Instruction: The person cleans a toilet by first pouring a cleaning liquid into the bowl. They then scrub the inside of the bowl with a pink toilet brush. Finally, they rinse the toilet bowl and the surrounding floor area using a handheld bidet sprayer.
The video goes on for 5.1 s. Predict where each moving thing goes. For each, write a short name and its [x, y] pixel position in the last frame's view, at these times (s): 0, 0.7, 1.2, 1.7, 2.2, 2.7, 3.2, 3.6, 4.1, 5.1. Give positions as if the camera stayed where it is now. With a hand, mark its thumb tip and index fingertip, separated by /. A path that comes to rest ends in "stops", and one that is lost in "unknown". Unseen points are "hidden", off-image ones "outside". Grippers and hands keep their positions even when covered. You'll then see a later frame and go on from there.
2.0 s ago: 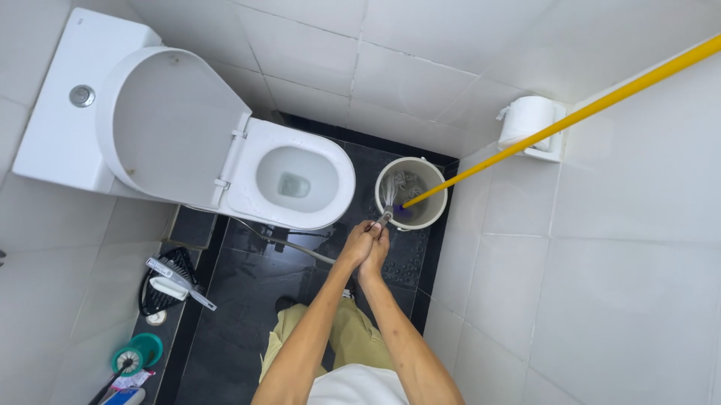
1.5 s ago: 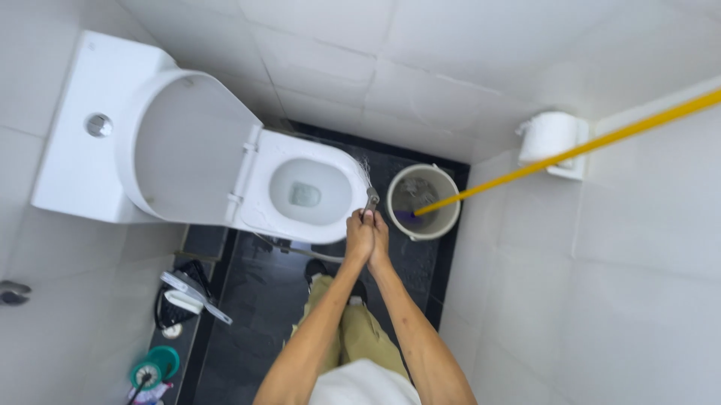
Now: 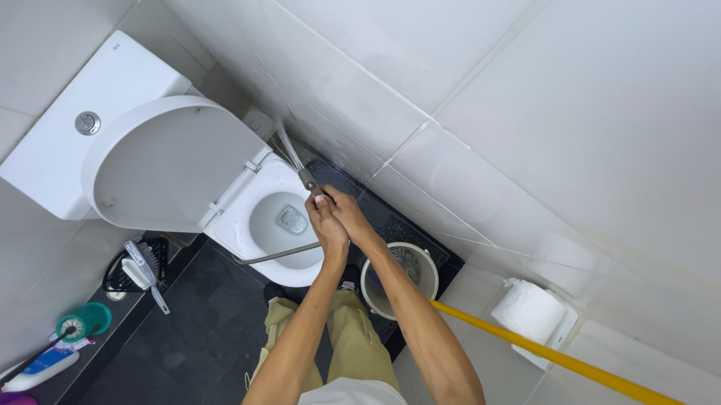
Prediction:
metal handheld bidet sprayer: [312, 187] [315, 174] [266, 162] [296, 174] [337, 195] [311, 193] [275, 196] [223, 217] [208, 237] [190, 273]
left hand: [317, 197]/[319, 190] [310, 185]/[317, 181] [270, 173]/[276, 169] [296, 187]/[302, 183] [332, 201]/[336, 202] [306, 202]/[312, 202] [273, 208]/[284, 206] [218, 229]/[230, 221] [196, 251]/[210, 238] [195, 286]/[195, 275]
right hand: [319, 198]/[314, 193] [313, 186]/[310, 183] [270, 175]/[266, 171] [296, 189]/[293, 186] [335, 205]/[328, 204] [306, 205]/[300, 208] [268, 211]/[263, 212] [219, 234]/[217, 230] [201, 256]/[202, 246] [189, 294]/[193, 265]

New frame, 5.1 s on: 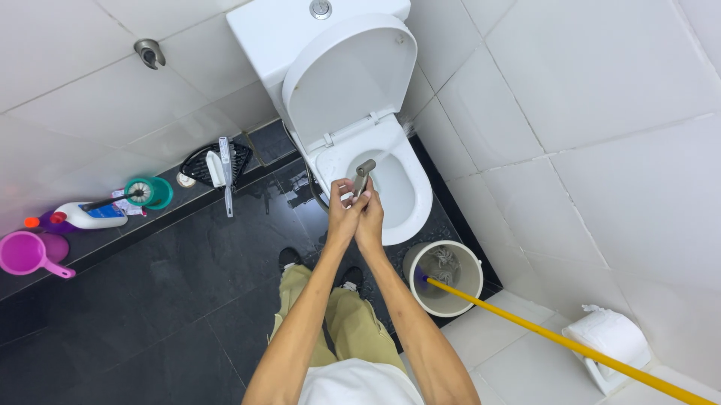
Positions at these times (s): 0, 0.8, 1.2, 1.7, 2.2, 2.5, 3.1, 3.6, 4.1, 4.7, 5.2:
metal handheld bidet sprayer: [362, 178] [353, 192] [380, 213] [418, 224] [358, 181] [266, 141] [166, 55] [141, 5] [143, 7] [142, 15] [133, 35]
left hand: [364, 190]/[357, 183] [338, 205]/[341, 191] [369, 219]/[374, 214] [406, 232]/[409, 227] [345, 196]/[352, 187] [261, 152]/[266, 143] [163, 81]/[156, 59] [139, 31]/[133, 9] [144, 32]/[139, 11] [149, 36]/[140, 18] [169, 86]/[176, 87]
right hand: [355, 195]/[366, 173] [349, 202]/[345, 190] [371, 220]/[372, 209] [412, 232]/[409, 220] [353, 196]/[353, 183] [270, 156]/[277, 136] [161, 69]/[172, 59] [139, 25]/[141, 9] [143, 25]/[138, 7] [152, 35]/[148, 16] [213, 92]/[213, 78]

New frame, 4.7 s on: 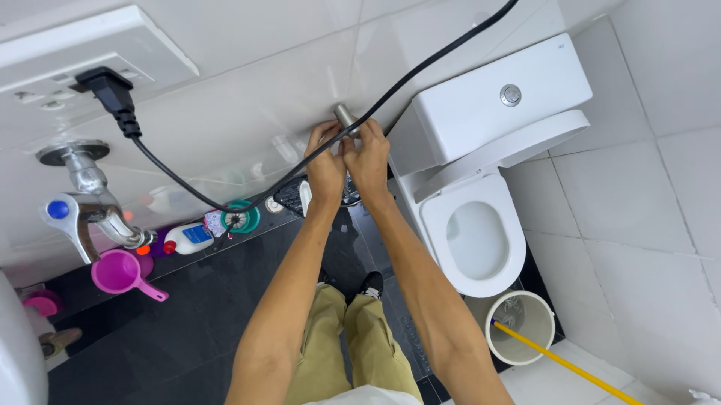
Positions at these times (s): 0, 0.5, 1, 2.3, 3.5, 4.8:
metal handheld bidet sprayer: [346, 120] [335, 138] stops
white toilet lid: [507, 149] [507, 149] [507, 149] [491, 170] [492, 218] [455, 234]
left hand: [345, 139]/[341, 122] [353, 190]/[360, 192] [476, 289]/[471, 298] [509, 208]/[497, 192] [517, 266]/[479, 256] [432, 300]/[424, 293]
right hand: [349, 138]/[350, 121] [380, 189]/[382, 174] [522, 317]/[516, 317] [552, 211]/[568, 202] [522, 259]/[564, 246] [477, 304]/[489, 306]

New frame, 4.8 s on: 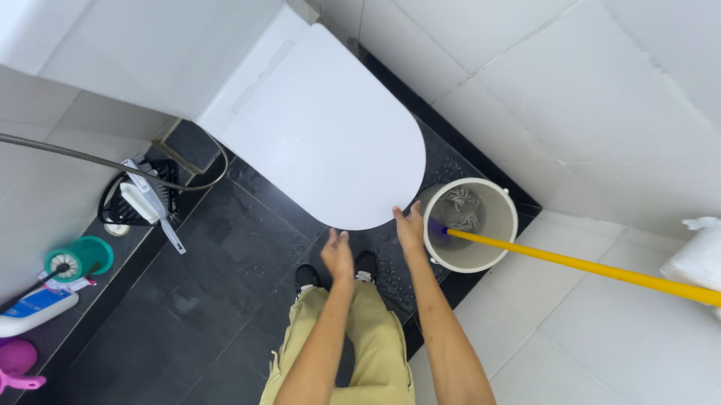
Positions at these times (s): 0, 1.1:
white toilet lid: [324, 133] [212, 218]
left hand: [342, 234]/[334, 230] [5, 277]/outside
right hand: [393, 207]/[417, 198] [357, 258]/[363, 214]

